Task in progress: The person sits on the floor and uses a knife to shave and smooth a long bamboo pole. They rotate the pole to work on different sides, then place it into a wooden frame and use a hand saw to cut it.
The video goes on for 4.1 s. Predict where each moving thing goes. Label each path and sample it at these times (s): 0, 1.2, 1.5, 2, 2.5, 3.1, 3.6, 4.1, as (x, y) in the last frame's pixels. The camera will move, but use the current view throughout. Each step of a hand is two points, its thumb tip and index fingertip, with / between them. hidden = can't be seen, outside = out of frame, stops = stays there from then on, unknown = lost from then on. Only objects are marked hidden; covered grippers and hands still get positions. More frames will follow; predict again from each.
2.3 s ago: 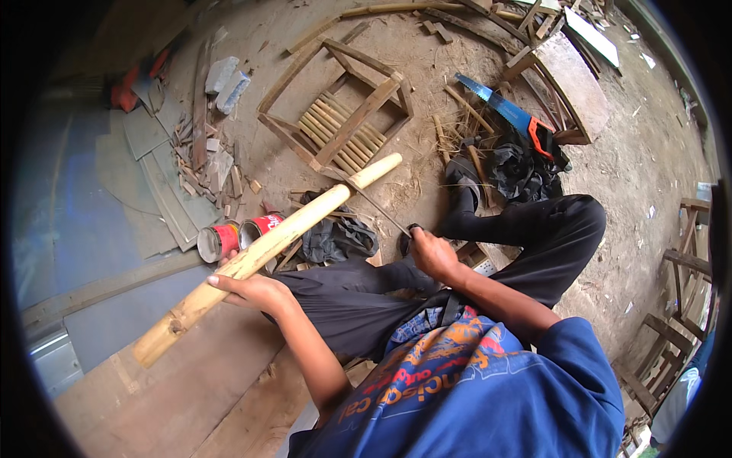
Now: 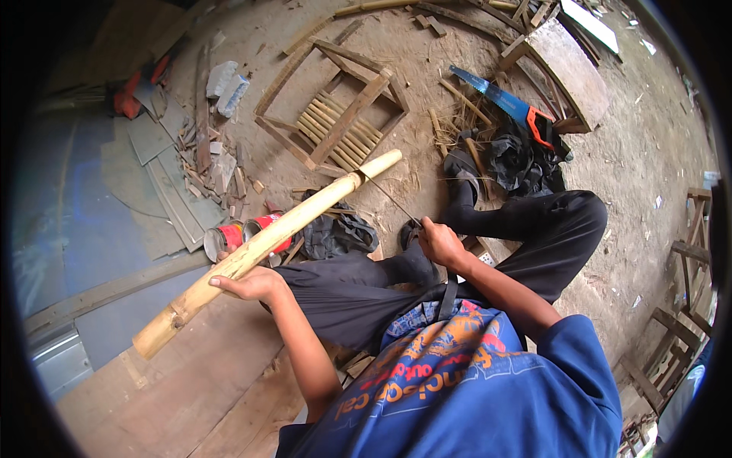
long pale bamboo pole: (270, 238) (274, 234) (274, 232) (275, 230) (277, 230) (276, 228) (276, 228) (274, 222)
left hand: (210, 282)/(217, 254) (210, 278)/(219, 252) (207, 279)/(218, 255) (208, 274)/(220, 256) (207, 274)/(220, 259) (208, 268)/(218, 259) (206, 265)/(213, 263) (210, 252)/(213, 263)
right hand: (421, 236)/(425, 229) (422, 232)/(425, 226) (415, 238)/(419, 230) (420, 234)/(423, 227) (415, 238)/(419, 230) (414, 206)/(413, 218) (400, 212)/(402, 230) (399, 213)/(401, 231)

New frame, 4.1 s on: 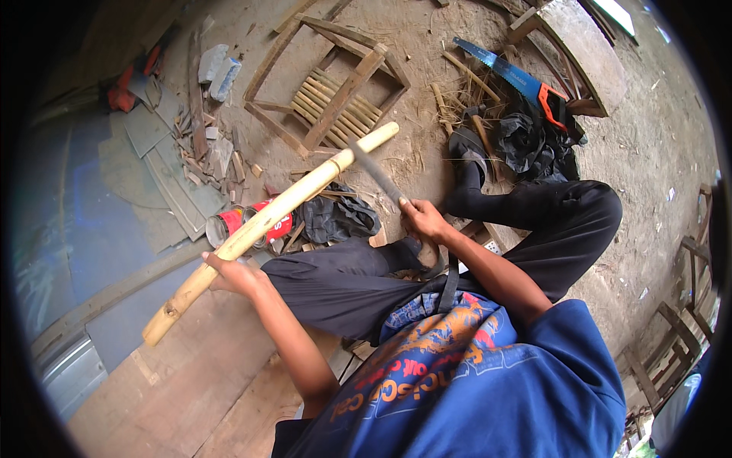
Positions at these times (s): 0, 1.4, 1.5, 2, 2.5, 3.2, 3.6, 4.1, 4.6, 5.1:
long knife with wooden handle: (392, 192) (398, 181) (387, 193) (384, 193) (384, 189) (382, 187) (388, 184) (382, 186) stops
left hand: (204, 254)/(209, 263) (203, 253)/(204, 255) (204, 255)/(204, 254) (202, 258)/(204, 249) (203, 260)/(202, 246) (205, 265)/(201, 253) (207, 264)/(200, 254) (208, 265)/(202, 256) (207, 267)/(206, 259) (203, 262)/(208, 253)
right hand: (399, 203)/(402, 221) (398, 191)/(402, 210) (397, 194)/(401, 213) (394, 195)/(397, 214) (394, 196)/(400, 214) (394, 191)/(399, 210) (396, 192)/(402, 212) (393, 186)/(397, 205) (392, 195)/(395, 213) (387, 199)/(389, 215)

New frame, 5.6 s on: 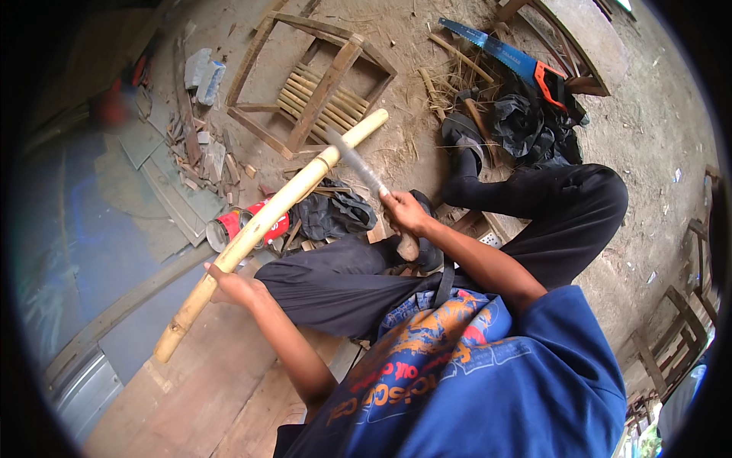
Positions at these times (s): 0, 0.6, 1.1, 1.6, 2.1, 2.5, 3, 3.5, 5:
long pale bamboo pole: (263, 220) (263, 218) (254, 217) (237, 225) (238, 232) (231, 240) (228, 248) (239, 236) (258, 222)
long knife with wooden handle: (376, 185) (381, 183) (390, 177) (383, 177) (394, 170) (393, 167) (382, 175) (397, 171) (377, 191)
left hand: (205, 264)/(212, 267) (204, 261)/(214, 281) (201, 250)/(206, 263) (198, 247)/(195, 256) (207, 263)/(190, 259) (213, 270)/(188, 256) (221, 273)/(191, 255) (222, 273)/(189, 252) (210, 263)/(190, 255)
right hand: (381, 192)/(385, 211) (385, 191)/(388, 211) (392, 185)/(395, 203) (388, 187)/(391, 202) (395, 180)/(396, 197) (395, 174)/(396, 191) (393, 183)/(395, 200) (399, 179)/(398, 195) (387, 197)/(389, 212)

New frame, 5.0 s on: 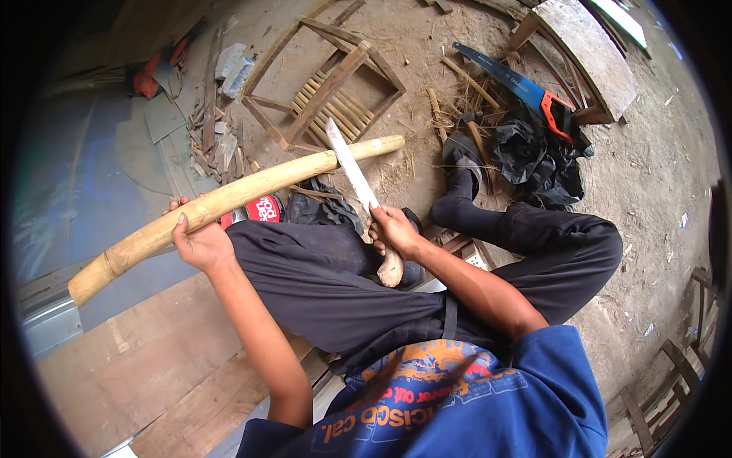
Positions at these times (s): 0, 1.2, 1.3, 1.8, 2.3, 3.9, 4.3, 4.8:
long knife with wooden handle: (365, 195) (391, 184) (374, 194) (380, 187) (384, 198) (392, 190) (390, 186) (367, 199)
left hand: (182, 218)/(169, 208) (186, 230)/(172, 209) (186, 233)/(172, 212) (183, 218)/(170, 206) (179, 213)/(169, 206) (176, 213)/(174, 205) (181, 210)/(173, 209) (187, 224)/(174, 214)
right hand: (374, 203)/(374, 219) (388, 191)/(386, 206) (380, 198)/(379, 214) (382, 198)/(382, 214) (384, 201)/(382, 216) (385, 196)/(383, 213) (387, 191)/(386, 210) (373, 203)/(374, 220)

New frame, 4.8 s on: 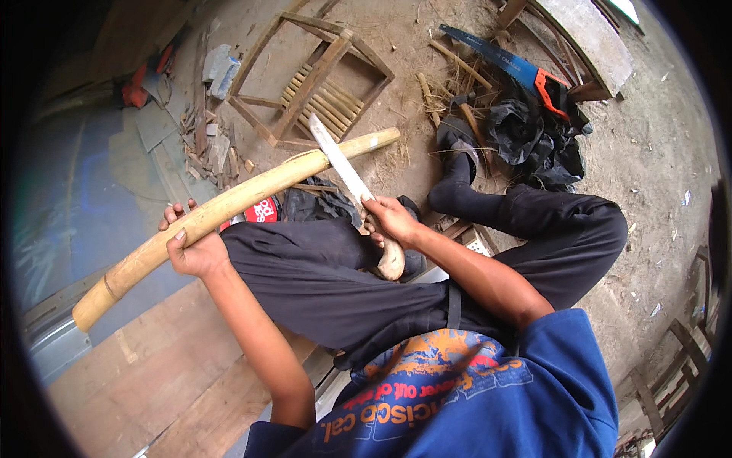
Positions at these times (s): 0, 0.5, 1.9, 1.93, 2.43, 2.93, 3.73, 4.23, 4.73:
long knife with wooden handle: (360, 191) (389, 177) (379, 181) (384, 177) (347, 202) (380, 182) (357, 191) (377, 178) (369, 180)
left hand: (180, 233)/(167, 223) (181, 230)/(168, 221) (170, 217)/(169, 215) (170, 218)/(169, 213) (168, 213)/(175, 205) (168, 211)/(172, 207) (174, 208)/(173, 211) (184, 203)/(166, 223) (185, 201)/(164, 218)
right hand: (367, 194)/(369, 211) (383, 184)/(381, 198) (395, 220)/(382, 189) (399, 216)/(387, 184) (389, 231)/(373, 197) (395, 221)/(385, 185) (391, 229)/(373, 191) (393, 217)/(384, 181) (392, 216)/(381, 181)

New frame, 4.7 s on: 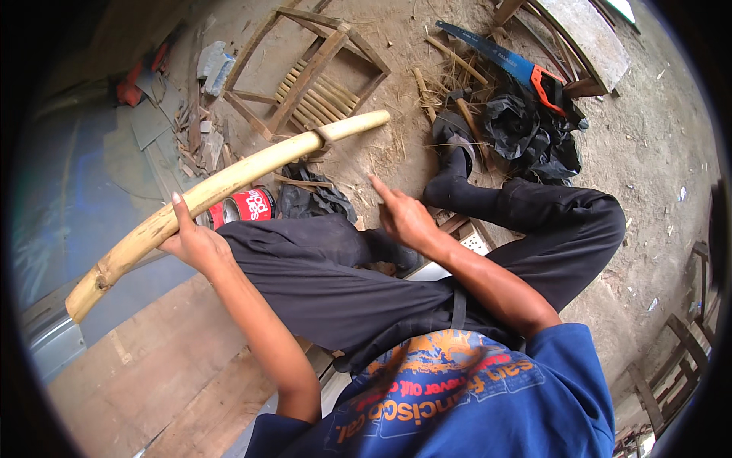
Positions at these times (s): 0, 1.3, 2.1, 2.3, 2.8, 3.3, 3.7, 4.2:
long knife with wooden handle: (364, 174) (358, 172) (345, 178) (351, 173) (370, 166) (348, 174) (337, 186) (368, 171)
left hand: (177, 195)/(156, 213) (172, 199)/(161, 211) (174, 199)/(164, 203) (173, 201)/(165, 205) (173, 200)/(169, 200) (176, 200)/(175, 203) stops

